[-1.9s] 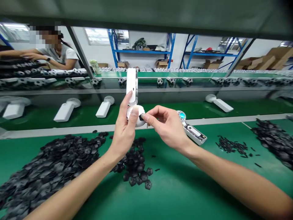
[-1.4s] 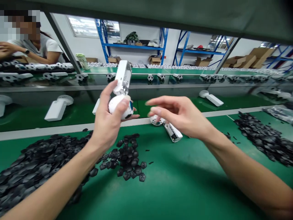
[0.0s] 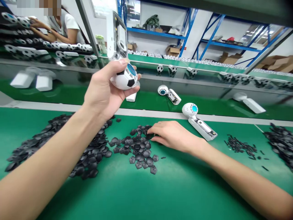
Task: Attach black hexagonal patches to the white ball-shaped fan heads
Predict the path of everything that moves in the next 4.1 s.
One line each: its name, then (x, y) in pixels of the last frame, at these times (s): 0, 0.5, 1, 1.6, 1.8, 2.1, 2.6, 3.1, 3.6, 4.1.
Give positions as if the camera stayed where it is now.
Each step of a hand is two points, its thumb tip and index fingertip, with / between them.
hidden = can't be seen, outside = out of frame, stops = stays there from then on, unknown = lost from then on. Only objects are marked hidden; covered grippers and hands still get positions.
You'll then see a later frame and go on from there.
white ball-head handheld fan: (121, 55) (133, 66) (138, 71) (149, 81) (156, 85) (162, 90) (173, 102) (175, 102) (163, 77) (157, 96)
white ball-head handheld fan: (116, 88) (116, 88) (116, 88) (116, 88) (116, 88) (116, 88) (116, 88) (116, 88) (130, 90) (142, 92)
black hexagonal patch: (131, 82) (139, 93) (143, 98) hidden hidden hidden hidden hidden hidden hidden
black hexagonal patch: hidden hidden hidden (172, 101) (165, 105) (165, 108) hidden hidden hidden hidden
left hand: (127, 61)/(127, 63) (139, 73)/(139, 76) (143, 81)/(144, 80) (160, 91)/(155, 93) (157, 97)/(156, 97) (166, 98)/(154, 101) (179, 111)/(163, 102) (189, 110)/(165, 105) (169, 84)/(158, 92) (147, 86)/(144, 86)
right hand: (152, 138)/(149, 135) (148, 138)/(148, 137) (148, 134)/(147, 137) (169, 100)/(170, 105) (159, 105)/(166, 112) (158, 105)/(165, 115) (159, 122)/(161, 110) (156, 118)/(159, 115) (156, 108)/(163, 107) (158, 126)/(157, 129)

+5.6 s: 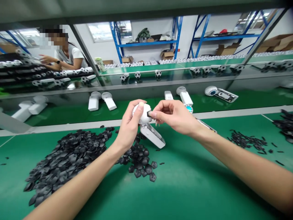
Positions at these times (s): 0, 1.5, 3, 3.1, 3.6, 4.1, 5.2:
white ball-head handheld fan: (147, 124) (114, 104) (121, 112) (121, 113) (135, 121) (142, 125) (150, 134)
left hand: (144, 104)/(146, 106) (119, 85)/(108, 85) (125, 91)/(117, 92) (125, 91)/(118, 93) (143, 102)/(133, 101) (151, 108)/(147, 107) (144, 107)/(142, 110)
right hand: (143, 117)/(155, 118) (146, 138)/(144, 137) (148, 129)/(145, 128) (149, 131)/(146, 128) (156, 123)/(153, 123) (158, 123)/(155, 123) (153, 109)/(160, 112)

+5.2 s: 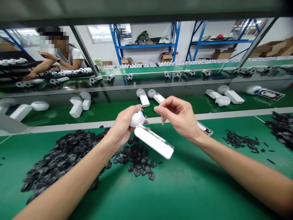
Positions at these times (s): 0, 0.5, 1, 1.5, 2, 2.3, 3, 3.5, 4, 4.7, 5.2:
white ball-head handheld fan: (149, 133) (153, 143) (151, 140) (143, 144) (112, 105) (124, 112) (115, 115) (127, 126) (128, 134) (129, 140) (124, 117)
black hexagonal patch: (156, 109) (144, 127) (144, 130) (143, 133) hidden hidden hidden hidden hidden hidden hidden
black hexagonal patch: hidden hidden hidden hidden hidden hidden (140, 135) (139, 123) (138, 137) (139, 150) (131, 124)
left hand: (144, 107)/(142, 110) (149, 111)/(143, 118) (150, 111)/(145, 118) (151, 112)/(145, 124) (124, 96)/(117, 95) (132, 107)/(130, 104) (120, 97)/(120, 108) (126, 118)/(135, 118) (134, 130)/(139, 129) (145, 130)/(145, 134) (132, 100)/(132, 112)
right hand: (152, 108)/(159, 112) (144, 128)/(150, 132) (140, 133)/(152, 126) (141, 131)/(151, 134) (150, 129)/(152, 133) (148, 140)/(146, 140) (146, 135)/(145, 139) (133, 126)/(143, 127) (129, 145)/(144, 138) (129, 147)/(151, 136) (140, 122)/(139, 120)

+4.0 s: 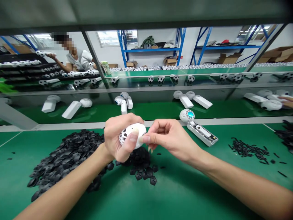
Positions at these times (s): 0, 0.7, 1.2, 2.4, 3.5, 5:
white ball-head handheld fan: (133, 136) (135, 142) (130, 119) (126, 114) (136, 100) (138, 101)
black hexagonal patch: (142, 140) (143, 153) (136, 126) hidden hidden hidden
left hand: (139, 132)/(144, 132) (151, 133)/(149, 137) (138, 103)/(137, 115) (131, 97)/(128, 108) (139, 104)/(143, 107) (155, 119)/(148, 114)
right hand: (135, 148)/(149, 140) (134, 149)/(155, 139) (144, 125)/(143, 122) (144, 139)/(151, 145) (143, 121)/(151, 121) (143, 125)/(148, 127)

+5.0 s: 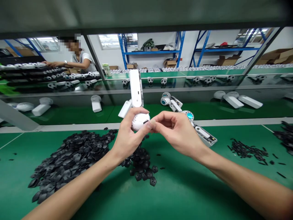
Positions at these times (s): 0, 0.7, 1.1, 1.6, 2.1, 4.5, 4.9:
white ball-head handheld fan: (138, 103) (135, 101) (137, 100) (130, 96) (139, 100) (155, 111) (155, 111)
white ball-head handheld fan: (125, 109) (125, 109) (125, 109) (125, 109) (125, 109) (167, 97) (126, 98)
black hexagonal patch: (146, 122) hidden hidden (132, 117) hidden hidden hidden
left hand: (155, 120)/(148, 116) (145, 112)/(142, 113) (150, 114)/(144, 111) (139, 108)/(140, 103) (142, 114)/(144, 115) (168, 95)/(165, 96) (130, 85)/(127, 99)
right hand: (143, 126)/(148, 128) (155, 116)/(153, 121) (150, 137)/(147, 135) (154, 131)/(153, 134) (141, 120)/(151, 124) (157, 138)/(160, 143) (146, 151)/(144, 151)

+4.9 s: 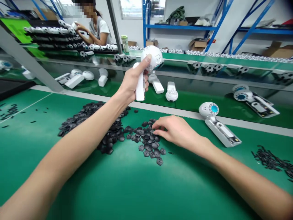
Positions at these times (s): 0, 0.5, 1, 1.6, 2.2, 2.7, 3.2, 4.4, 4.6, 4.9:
white ball-head handheld fan: (146, 70) (150, 79) (147, 79) (152, 91) (162, 102) (164, 104) (163, 105) (150, 96) (156, 105) (163, 116)
black hexagonal patch: hidden hidden (162, 112) (168, 104) (177, 93) hidden hidden hidden hidden hidden
left hand: (154, 54)/(147, 73) (156, 81)/(154, 75) (159, 72)/(152, 74) (167, 79)/(159, 83) (175, 82)/(166, 85) (181, 93)/(170, 88) (181, 97)/(170, 91) (164, 71)/(153, 74) (166, 79)/(158, 84) (171, 80)/(165, 91)
right hand: (155, 131)/(153, 132) (155, 132)/(154, 133) (160, 115)/(159, 114) (163, 107)/(161, 103) (172, 94)/(178, 97) (169, 98)/(173, 102) (183, 86)/(178, 92) (166, 109)/(167, 111) (173, 102)/(172, 101) (173, 101)/(169, 101)

